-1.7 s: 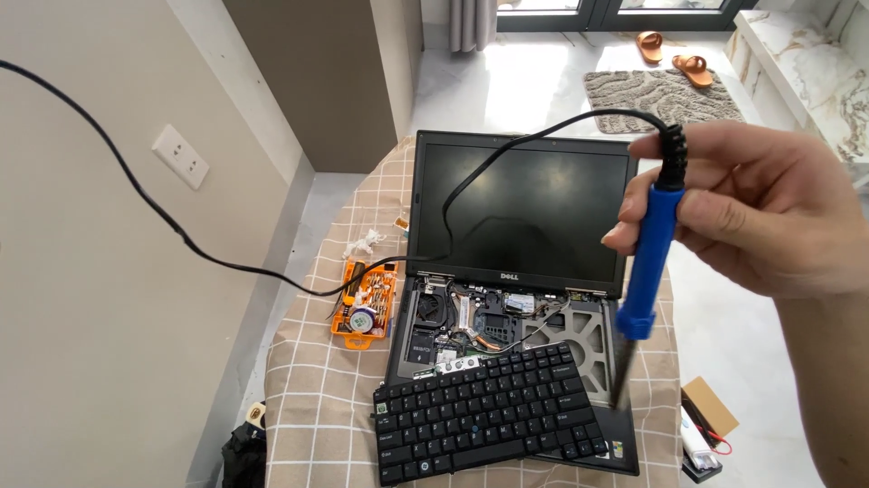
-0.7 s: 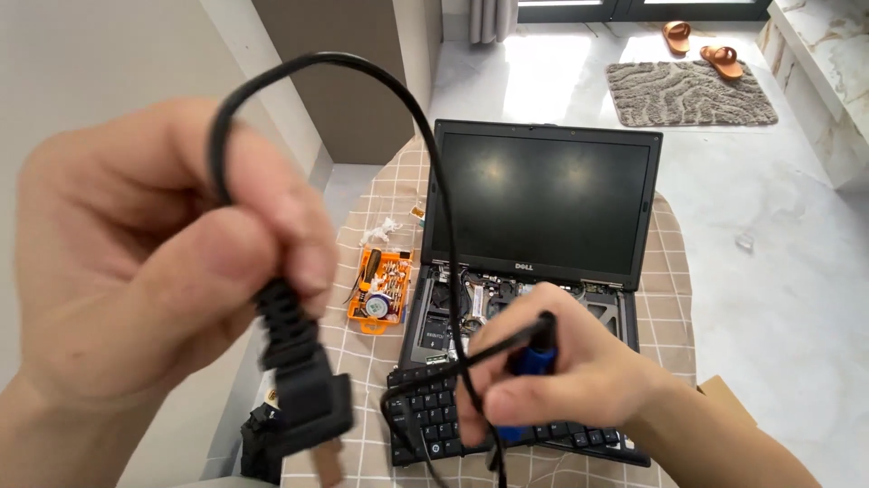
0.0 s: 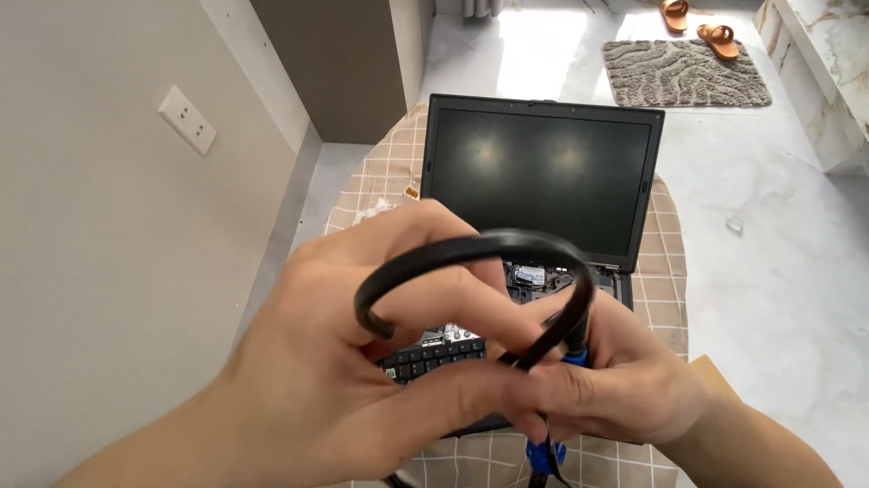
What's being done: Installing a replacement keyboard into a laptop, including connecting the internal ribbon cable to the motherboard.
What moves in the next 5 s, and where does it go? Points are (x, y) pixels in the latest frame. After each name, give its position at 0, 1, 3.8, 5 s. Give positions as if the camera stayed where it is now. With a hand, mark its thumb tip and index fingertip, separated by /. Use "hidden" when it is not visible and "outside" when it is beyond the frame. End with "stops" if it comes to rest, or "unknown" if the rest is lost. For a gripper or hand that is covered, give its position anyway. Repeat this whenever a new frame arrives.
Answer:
blue soldering iron with black cord: (559, 407) (592, 359) outside (579, 329)
left hand: (539, 389)/(540, 327) (561, 354)/(535, 342) outside/(2, 99) (506, 268)/(497, 244)
right hand: (524, 387)/(533, 427) (566, 378)/(567, 387) outside (503, 352)/(503, 312)

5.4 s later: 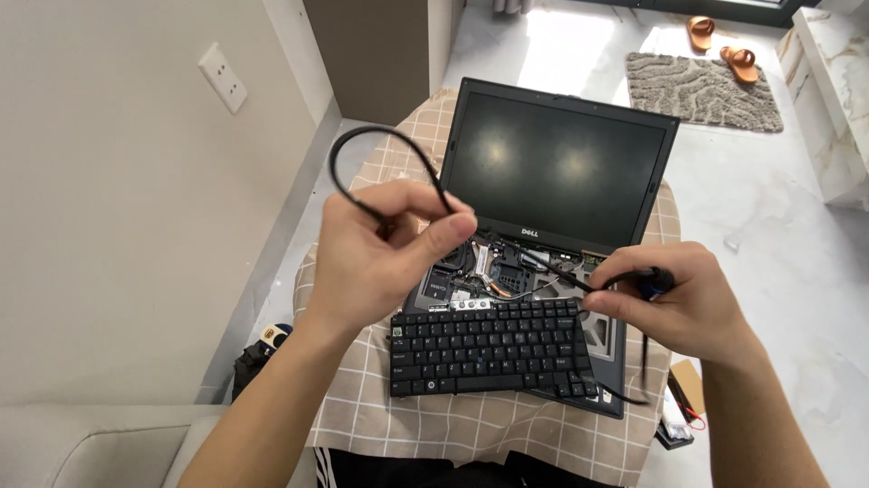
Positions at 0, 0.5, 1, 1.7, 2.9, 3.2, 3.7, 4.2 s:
blue soldering iron with black cord: (652, 285) (714, 334) (718, 308) outside (589, 144) (543, 85) (518, 41) (332, 45)
left hand: (472, 220)/(465, 221) (487, 309)/(474, 308) (513, 276)/(486, 297) (637, 127)/(615, 147) outside outside (270, 32)/(252, 44) outside/(300, 25)
right hand: (587, 300)/(598, 295) (625, 352)/(634, 338) (625, 331)/(628, 314) (692, 326)/(642, 252) (625, 99)/(583, 137) (571, 64)/(542, 104) (412, 113)/(431, 122) (312, 26)/(328, 51)

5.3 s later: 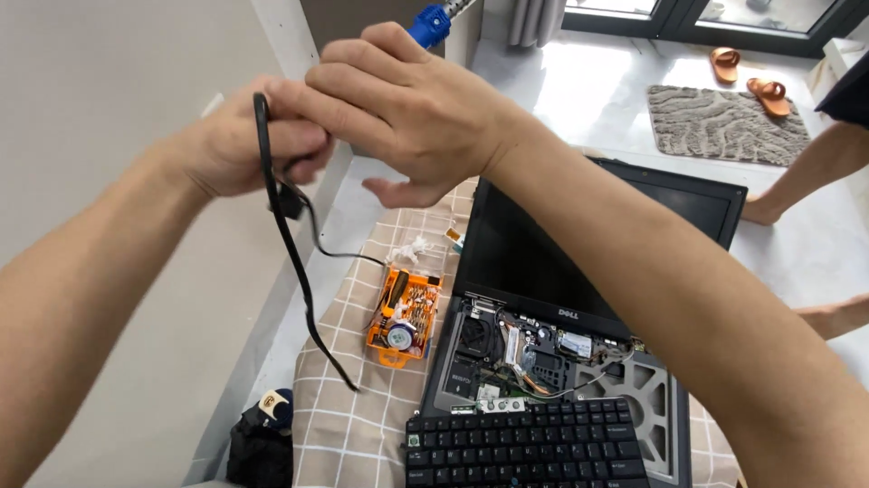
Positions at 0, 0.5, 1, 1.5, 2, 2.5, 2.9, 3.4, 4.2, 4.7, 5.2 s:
blue soldering iron with black cord: (418, 37) (270, 112) (334, 303) (347, 292) hidden hidden hidden hidden hidden hidden hidden
black laptop keyboard: (523, 451) (523, 451) (528, 440) (537, 446) (531, 458) (524, 455) (571, 375) (567, 372) (562, 378) (552, 375) (566, 381)
left hand: (315, 135)/(315, 155) (289, 167)/(280, 169) (336, 321)/(332, 324) (335, 327)/(328, 335) (402, 384)/(399, 353) (485, 469)/(440, 410) (518, 358)/(494, 309) (509, 339)/(505, 301) (523, 345)/(513, 326) (543, 354)/(540, 323) (531, 300)/(523, 323)
right hand: (362, 181)/(287, 91) (567, 311)/(591, 241) (544, 398)/(539, 351) (525, 408)/(504, 381) (609, 459)/(645, 407) (654, 471)/(676, 473) (709, 406)/(728, 387) (677, 385)/(720, 367) (644, 382)/(674, 379) (569, 400)/(599, 343) (566, 357)/(598, 340)

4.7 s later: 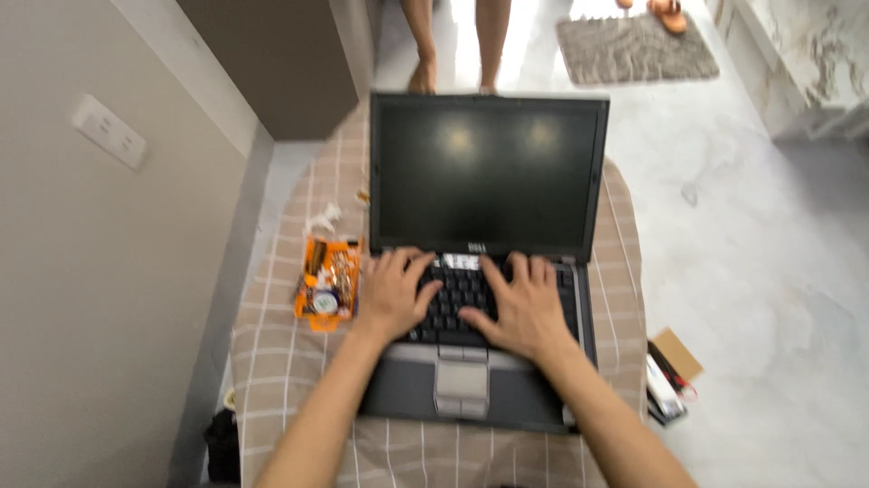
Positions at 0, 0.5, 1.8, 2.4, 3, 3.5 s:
left hand: (439, 283)/(433, 257) (415, 237)/(418, 260) (404, 300)/(401, 274) (392, 295)/(398, 261) (391, 344)/(400, 282) (400, 324)/(398, 310)
right hand: (464, 317)/(484, 262) (449, 279)/(476, 259) (423, 266)/(434, 261) (421, 251)/(444, 260) (425, 242)/(444, 262) (436, 230)/(454, 256)

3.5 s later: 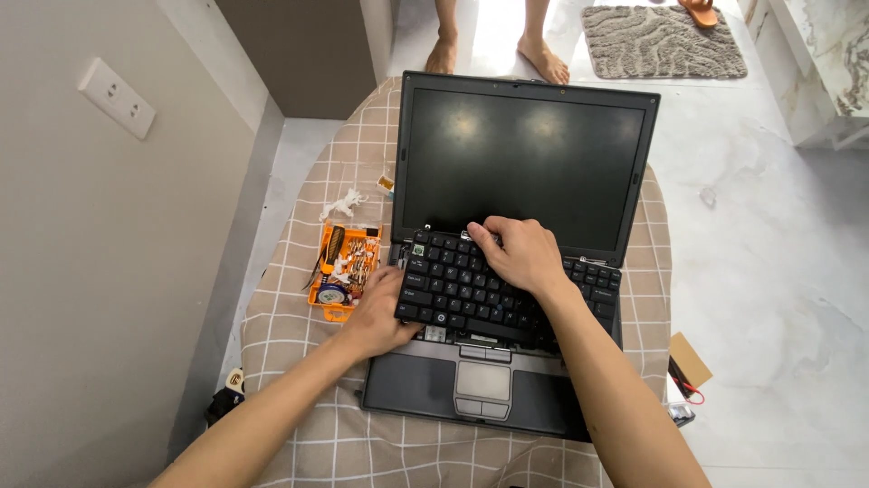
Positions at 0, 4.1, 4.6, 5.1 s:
black laptop keyboard: (508, 293) (491, 299) (489, 284) (510, 278)

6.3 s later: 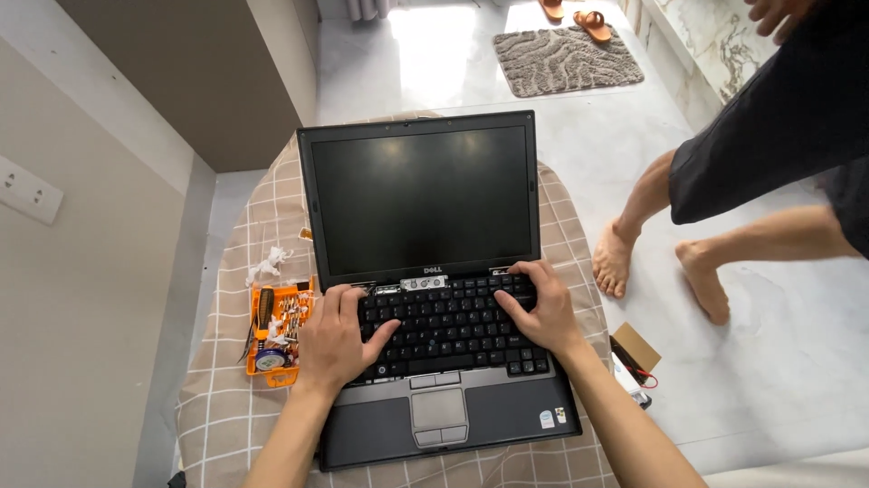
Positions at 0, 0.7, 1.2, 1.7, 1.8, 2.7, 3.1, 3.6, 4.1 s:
black laptop keyboard: (443, 327) (441, 330) (438, 327) (440, 326) (440, 328) (551, 209) (514, 272) (504, 379) (500, 382)
left hand: (397, 324)/(361, 298) (386, 308)/(356, 301) (317, 259)/(308, 292) (358, 322)/(337, 316) (359, 324)/(338, 318) (375, 327)/(368, 312) (357, 332)/(354, 326) (353, 323)/(348, 326) (349, 329)/(347, 321)
right hand: (496, 293)/(510, 273) (508, 287)/(526, 269) (515, 273)/(512, 269) (510, 270)/(514, 265) (510, 274)/(516, 268) (550, 252)/(543, 253) (567, 266)/(551, 274) (548, 298)/(545, 301) (370, 337)/(361, 332)

